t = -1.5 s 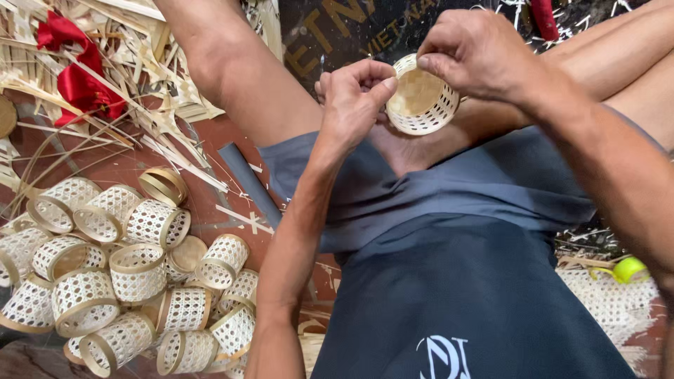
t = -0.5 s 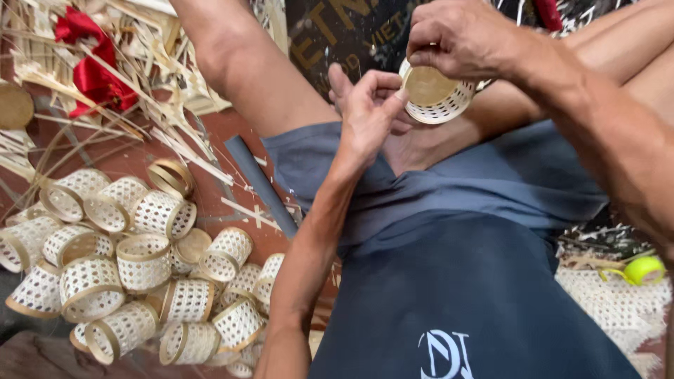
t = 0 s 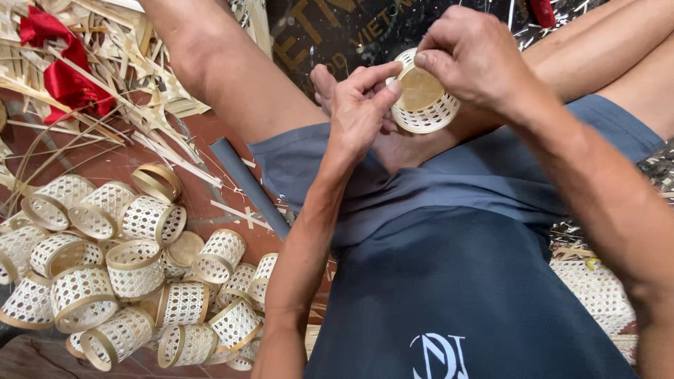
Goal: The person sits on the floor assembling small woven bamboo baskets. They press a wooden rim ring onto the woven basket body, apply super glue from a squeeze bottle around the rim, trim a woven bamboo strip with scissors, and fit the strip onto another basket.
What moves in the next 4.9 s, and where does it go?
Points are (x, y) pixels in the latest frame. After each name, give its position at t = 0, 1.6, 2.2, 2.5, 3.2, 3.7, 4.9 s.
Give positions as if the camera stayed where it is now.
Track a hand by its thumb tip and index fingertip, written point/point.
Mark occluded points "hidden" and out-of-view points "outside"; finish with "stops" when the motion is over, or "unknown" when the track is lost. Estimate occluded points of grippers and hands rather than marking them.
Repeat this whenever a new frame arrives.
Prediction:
left hand: (400, 83)/(402, 66) (400, 76)/(402, 70) (400, 87)/(402, 79) (403, 87)/(406, 79) (417, 79)/(413, 78) (418, 78)/(416, 75) (412, 77)/(408, 78)
right hand: (385, 47)/(393, 39) (436, 19)/(439, 19) (436, 63)/(460, 55) (443, 62)/(459, 56) (445, 62)/(452, 51) (434, 66)/(454, 55) (431, 33)/(433, 18)

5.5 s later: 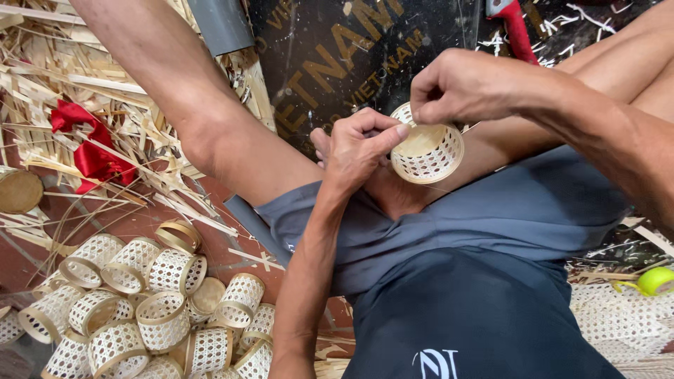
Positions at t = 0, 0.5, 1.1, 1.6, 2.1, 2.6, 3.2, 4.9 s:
small woven bamboo basket: (425, 144) (426, 145) (425, 144) (419, 135) (413, 134) (409, 139) (418, 142) (437, 148)
left hand: (403, 129)/(401, 128) (406, 125)/(403, 121) (397, 124)/(399, 118) (397, 146)/(393, 116) (404, 151)/(399, 121) (406, 171)/(401, 139) (387, 151)/(386, 122) (442, 188)/(404, 107)
right hand: (412, 121)/(415, 123) (404, 124)/(410, 124) (423, 126)/(415, 104) (404, 135)/(396, 128) (393, 121)/(391, 121) (391, 135)/(395, 126) (511, 77)/(499, 74) (467, 113)/(455, 107)

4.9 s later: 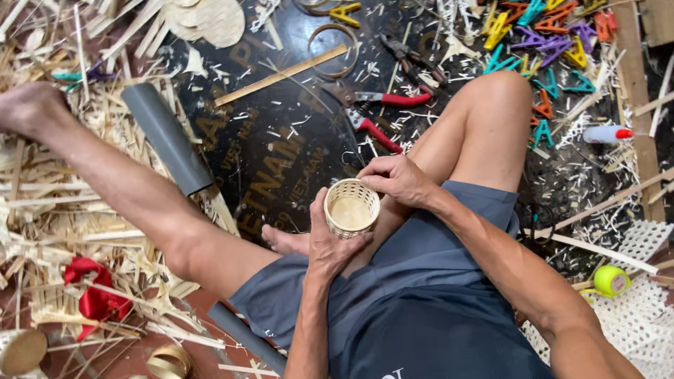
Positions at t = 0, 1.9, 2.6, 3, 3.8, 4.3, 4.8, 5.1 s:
small woven bamboo basket: (351, 208) (349, 247) (340, 249) (332, 247) (340, 246) (337, 197) (347, 190) (348, 212)
super glue bottle with red cap: (607, 135) (499, 201) (477, 232) (457, 260) (388, 98) hidden hidden hidden
left hand: (372, 238)/(324, 189) (373, 264)/(310, 247) (381, 267)/(304, 250) (371, 256)/(303, 251) (345, 298)/(305, 221) (333, 233)/(319, 171) (340, 220)/(340, 163) (336, 229)/(335, 180)
right hand: (354, 180)/(347, 179) (473, 239)/(461, 194) (459, 260)/(437, 219) (435, 280)/(413, 238) (382, 118)/(376, 91) unknown

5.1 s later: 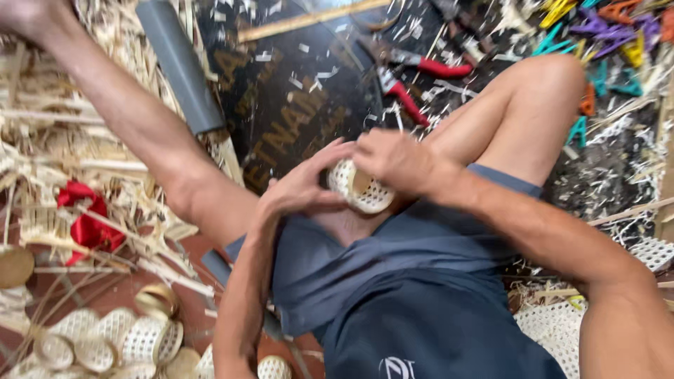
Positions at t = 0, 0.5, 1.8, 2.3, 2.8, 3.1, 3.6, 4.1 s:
small woven bamboo basket: (361, 184) (354, 176) (360, 177) (349, 176) stops
left hand: (345, 200)/(353, 149) (356, 200)/(352, 195) (336, 166)/(335, 161) (348, 197)/(342, 189) (350, 192)/(336, 181) (344, 181)/(329, 174) (344, 184)/(332, 185) (351, 197)/(334, 193)
right hand: (369, 171)/(363, 160) (372, 199)/(369, 188) (355, 179)/(354, 155) (369, 197)/(368, 182) (367, 188)/(364, 170) (366, 170)/(376, 159) (367, 179)/(378, 162) (367, 184)/(381, 171)

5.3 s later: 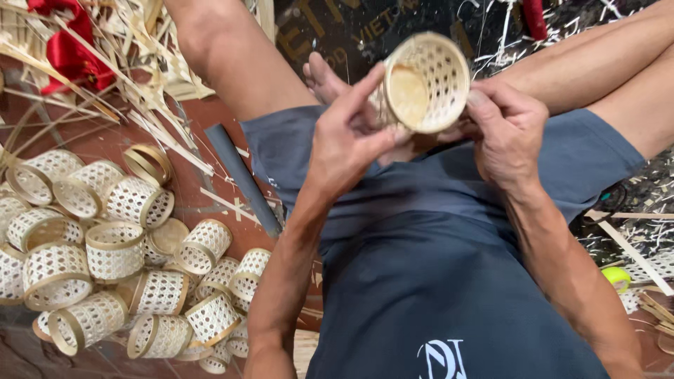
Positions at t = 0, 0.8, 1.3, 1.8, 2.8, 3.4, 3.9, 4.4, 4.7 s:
small woven bamboo basket: (421, 84) (421, 131) (405, 155) (412, 140) (411, 162) (379, 164) (402, 153) (418, 175) (438, 193)
super glue bottle with red cap: hidden hidden hidden hidden hidden hidden hidden outside (567, 144)
left hand: (404, 130)/(380, 67) (415, 179)/(402, 75) (387, 217)/(396, 105) (427, 167)/(390, 110) (421, 172)/(413, 142) (375, 224)/(372, 114) (407, 220)/(366, 85) (407, 228)/(388, 114) (422, 251)/(426, 126)
right hand: (473, 96)/(460, 95) (493, 105)/(485, 107) (549, 107)/(547, 90) (472, 119)/(456, 112) (427, 156)/(407, 153) (555, 18)/(550, 13) unknown

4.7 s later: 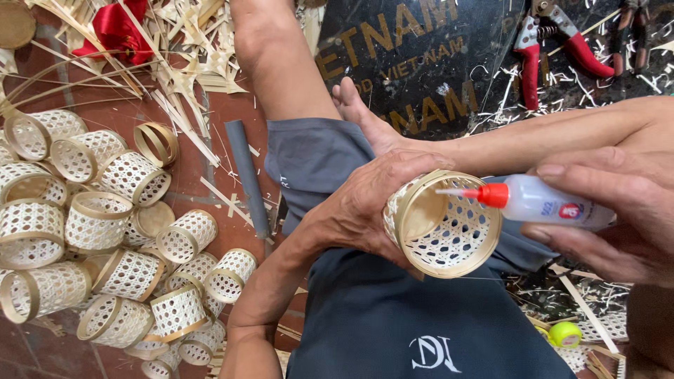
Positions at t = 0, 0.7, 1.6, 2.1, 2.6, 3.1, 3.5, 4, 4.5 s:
small woven bamboo basket: (442, 223) (440, 227) (440, 218) (442, 215) (433, 181) (429, 164) (451, 173) (448, 168) (446, 149)
super glue bottle with red cap: (548, 203) (547, 206) (517, 220) (517, 224) (618, 191) (637, 211) (591, 221) (603, 216) (562, 244)
left hand: (417, 273)/(444, 166) (416, 278)/(438, 170) (424, 264)/(431, 159) (428, 261)/(432, 157) (435, 230)/(412, 117) (440, 200)/(388, 111) (463, 204)/(413, 113) (456, 170)/(402, 114) (466, 201)/(401, 103)
right hand: (542, 226)/(551, 170) (536, 225)/(546, 170) (511, 241)/(514, 194) (513, 243)/(520, 195) (557, 230)/(539, 181) (560, 231)/(529, 202) (569, 248)/(593, 181) (554, 241)/(529, 203) (537, 266)/(566, 205)

